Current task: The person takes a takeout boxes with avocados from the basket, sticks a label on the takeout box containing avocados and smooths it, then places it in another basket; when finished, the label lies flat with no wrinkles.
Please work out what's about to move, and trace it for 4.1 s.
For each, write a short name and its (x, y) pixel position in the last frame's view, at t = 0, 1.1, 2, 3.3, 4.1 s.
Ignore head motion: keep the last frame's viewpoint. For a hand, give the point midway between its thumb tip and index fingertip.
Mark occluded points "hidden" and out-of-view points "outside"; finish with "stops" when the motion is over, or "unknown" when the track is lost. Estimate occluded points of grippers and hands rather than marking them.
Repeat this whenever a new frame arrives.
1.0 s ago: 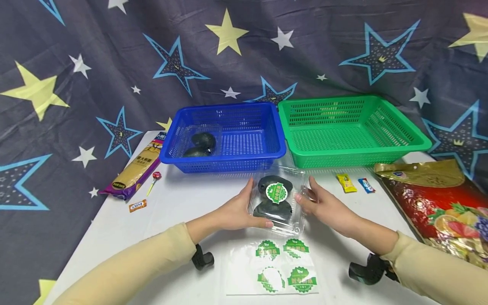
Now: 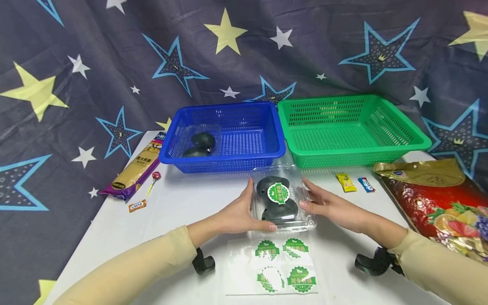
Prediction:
clear plastic box of avocados: (281, 201) (307, 201) (356, 163) (317, 135) (313, 136)
left hand: (270, 200) (288, 163) (301, 149) stops
right hand: (311, 190) (339, 189) (394, 143) (338, 127) (333, 134)

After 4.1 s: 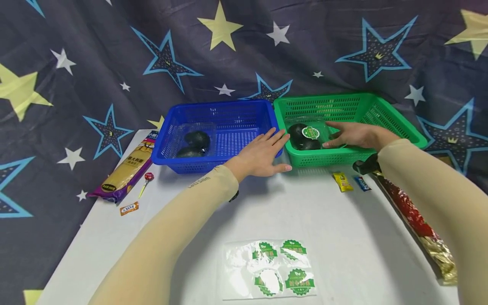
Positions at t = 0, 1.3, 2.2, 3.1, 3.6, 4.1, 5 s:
clear plastic box of avocados: (193, 142) (193, 142) (193, 142) (187, 141) (188, 141) (189, 140) (220, 122)
left hand: (298, 151) (241, 140) (181, 146) (181, 146) unknown
right hand: (330, 133) (279, 137) (261, 135) (207, 137) (205, 138) (207, 127) (251, 111)

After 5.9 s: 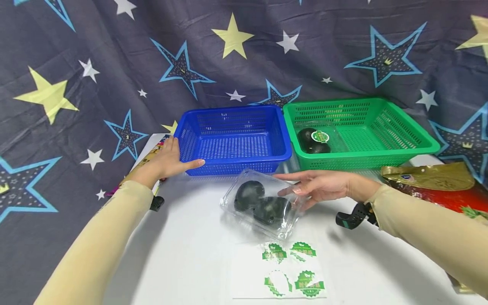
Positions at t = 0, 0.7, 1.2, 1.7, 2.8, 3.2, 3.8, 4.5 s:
right hand: (293, 184) (288, 180) (288, 179) (288, 178) (303, 191) (303, 191) (322, 217) (299, 254)

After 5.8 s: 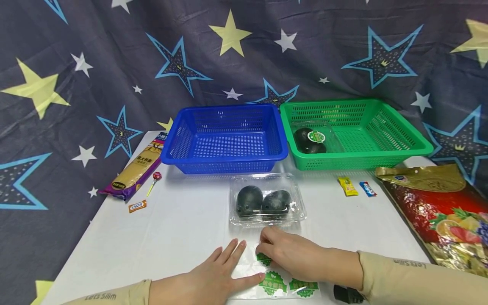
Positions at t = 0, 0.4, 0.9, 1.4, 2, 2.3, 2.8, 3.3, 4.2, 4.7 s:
round green and white label sticker: (265, 257) (268, 260) (268, 234) (264, 193) stops
right hand: (270, 262) (275, 259) (272, 232) (263, 185) (266, 190) (272, 197) (276, 203) (269, 213) (261, 204) (276, 206)

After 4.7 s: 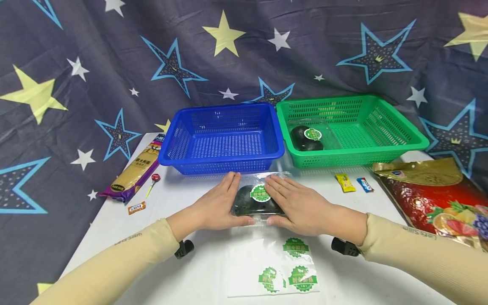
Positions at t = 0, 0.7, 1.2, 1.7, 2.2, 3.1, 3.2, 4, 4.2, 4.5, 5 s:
right hand: (273, 204) (263, 215) (256, 212) (275, 215) (276, 215) (260, 213) (264, 211) (282, 214) unknown

